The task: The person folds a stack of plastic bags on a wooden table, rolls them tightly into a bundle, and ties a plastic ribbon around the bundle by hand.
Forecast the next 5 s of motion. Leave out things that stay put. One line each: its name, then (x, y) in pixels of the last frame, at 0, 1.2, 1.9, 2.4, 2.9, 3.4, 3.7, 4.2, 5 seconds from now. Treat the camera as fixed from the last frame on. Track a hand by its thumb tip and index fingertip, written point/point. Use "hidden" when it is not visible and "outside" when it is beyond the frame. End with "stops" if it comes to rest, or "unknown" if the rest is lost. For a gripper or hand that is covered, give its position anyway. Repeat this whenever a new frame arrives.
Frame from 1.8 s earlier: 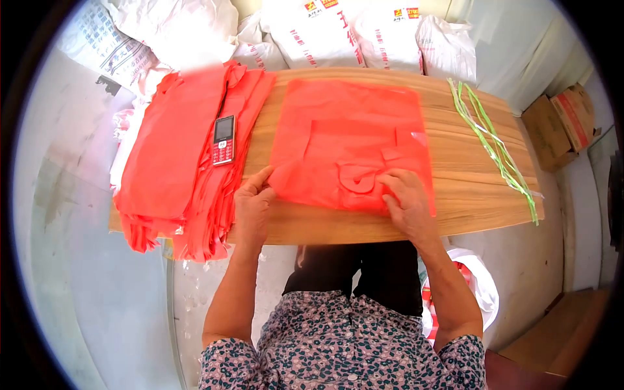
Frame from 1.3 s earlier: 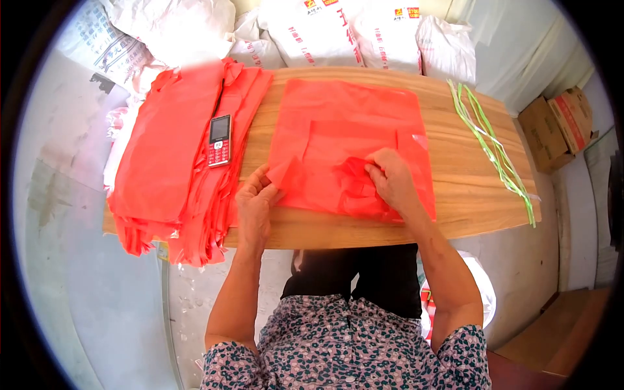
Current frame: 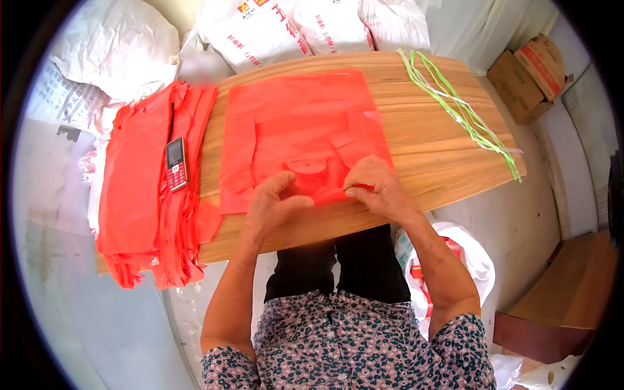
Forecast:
left hand: (307, 194)/(299, 189) (295, 186)/(289, 182) (287, 198)/(283, 177) (259, 188)/(255, 179) (230, 216)/(218, 209) (233, 212)/(224, 206) (226, 207)/(226, 206) (226, 204)/(221, 205) (234, 186)/(228, 188)
right hand: (348, 194)/(350, 188) (357, 182)/(354, 175) (322, 199)/(317, 179) (321, 196)/(313, 178) stops

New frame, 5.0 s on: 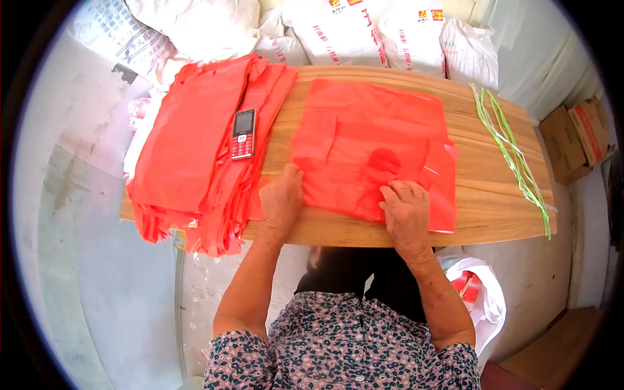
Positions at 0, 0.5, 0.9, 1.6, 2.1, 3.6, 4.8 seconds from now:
left hand: (302, 173)/(294, 173) (299, 171)/(292, 170) (299, 169)/(292, 170) (287, 188)/(287, 182) (308, 176)/(301, 162) (302, 197)/(300, 187) (292, 213)/(289, 206)
right hand: (386, 202)/(387, 188) (362, 187)/(360, 185) (351, 197)/(349, 185) (356, 194)/(352, 182) (357, 182)/(357, 173) (379, 209)/(370, 184) (358, 196)/(363, 195)

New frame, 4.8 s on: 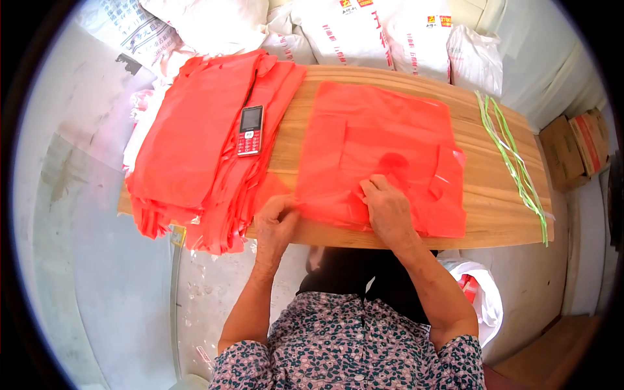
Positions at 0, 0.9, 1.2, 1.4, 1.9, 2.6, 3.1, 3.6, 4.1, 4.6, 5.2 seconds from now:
thin stack of red plastic bags: (380, 156) (372, 152) (373, 150) (376, 147) (371, 150) (356, 156) (357, 155) (360, 149) (387, 162) (403, 162) (404, 165)
left hand: (298, 212)/(296, 206) (299, 205)/(293, 207) (300, 205)/(294, 206) (299, 204)/(293, 205) (298, 205)/(293, 207) (310, 200)/(306, 188) (308, 186)/(291, 155) (310, 173)/(311, 156) (305, 189)/(308, 168) (304, 180)/(305, 161) (303, 200)/(294, 176)
right hand: (366, 197)/(371, 197) (331, 179)/(332, 176) (338, 143)/(353, 118) (335, 134)/(352, 115) (337, 134)/(338, 124) (356, 99)/(355, 79) (373, 113)/(380, 84) (356, 101)/(355, 82) (356, 113)/(361, 98) (472, 225)/(472, 217) (463, 198)/(469, 194)

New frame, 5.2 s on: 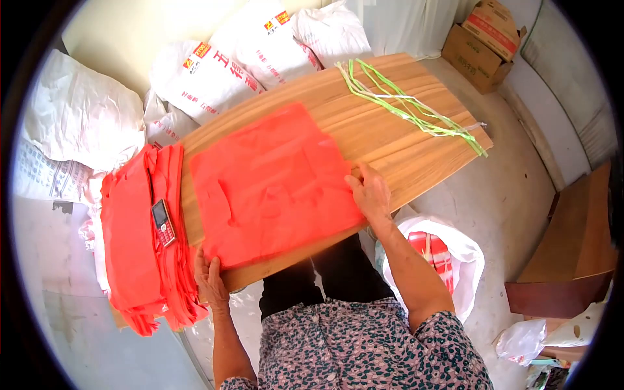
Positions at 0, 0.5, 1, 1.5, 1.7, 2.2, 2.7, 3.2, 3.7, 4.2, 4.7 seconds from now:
thin stack of red plastic bags: (273, 187) (274, 181) (270, 181) (270, 182) (273, 185) (276, 186) (275, 190) (276, 195) (267, 196) (263, 201) (275, 200)
right hand: (348, 177)/(356, 168) (336, 143)/(341, 142) (324, 155)/(319, 131) (328, 159)/(325, 147) (331, 160)/(330, 139) (342, 182)/(344, 179) (352, 201)/(350, 180) (354, 216)/(353, 187) (356, 228)/(349, 195) (354, 229)/(350, 191) (361, 235)/(362, 201)

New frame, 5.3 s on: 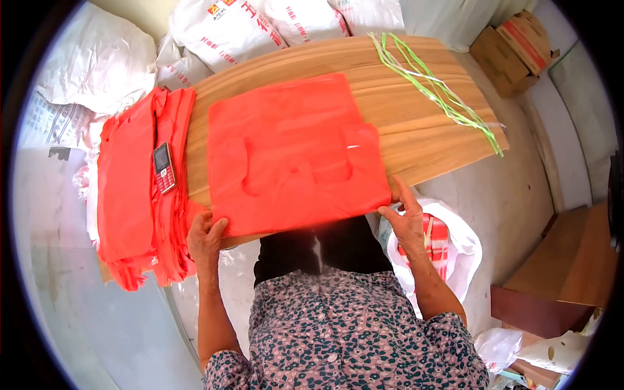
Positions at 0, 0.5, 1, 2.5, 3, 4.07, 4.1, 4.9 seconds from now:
thin stack of red plastic bags: (294, 156) (284, 157) (274, 151) (254, 123) (265, 119) (220, 95) (221, 96) (218, 90)
left hand: (224, 222)/(210, 210) (223, 230)/(212, 206) (211, 212)/(197, 188) (146, 144)/(151, 121) (163, 145)/(158, 125) (99, 104)/(98, 88) (99, 105)/(98, 89) (92, 116)/(90, 97)
right hand: (378, 209)/(394, 175) (384, 212)/(383, 188) (385, 179)/(380, 171) (389, 24)/(383, 22) (382, 25)/(376, 23) (368, 2)/outside (367, 3)/outside outside

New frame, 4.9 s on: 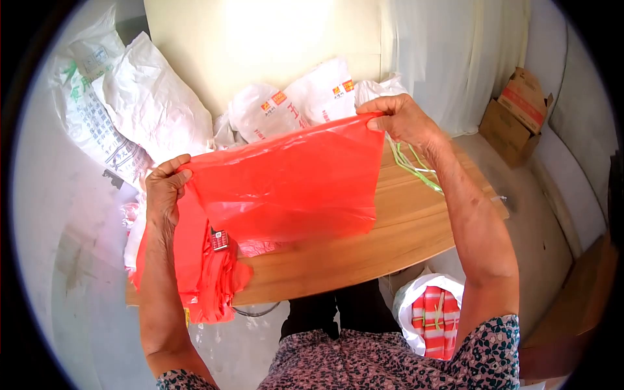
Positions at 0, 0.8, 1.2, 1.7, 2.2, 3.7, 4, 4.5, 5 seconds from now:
thin stack of red plastic bags: (288, 185) (291, 185) (304, 184) (308, 164) (311, 164) (320, 225) stops
left hand: (189, 171)/(187, 157) (193, 159)/(195, 160) (198, 162)/(200, 160) (227, 127)/(230, 126) (250, 201)/(251, 196) (336, 293)/(328, 266) (332, 288)/(322, 263) (330, 287)/(321, 262) (329, 284)/(313, 261)
right hand: (370, 125)/(359, 112) (387, 100)/(383, 96) (386, 109)/(382, 112) (380, 94)/(373, 95) (390, 165)/(385, 160) (342, 290)/(338, 272) (343, 286)/(338, 270) (332, 237)/(332, 225) (337, 268)/(333, 261)

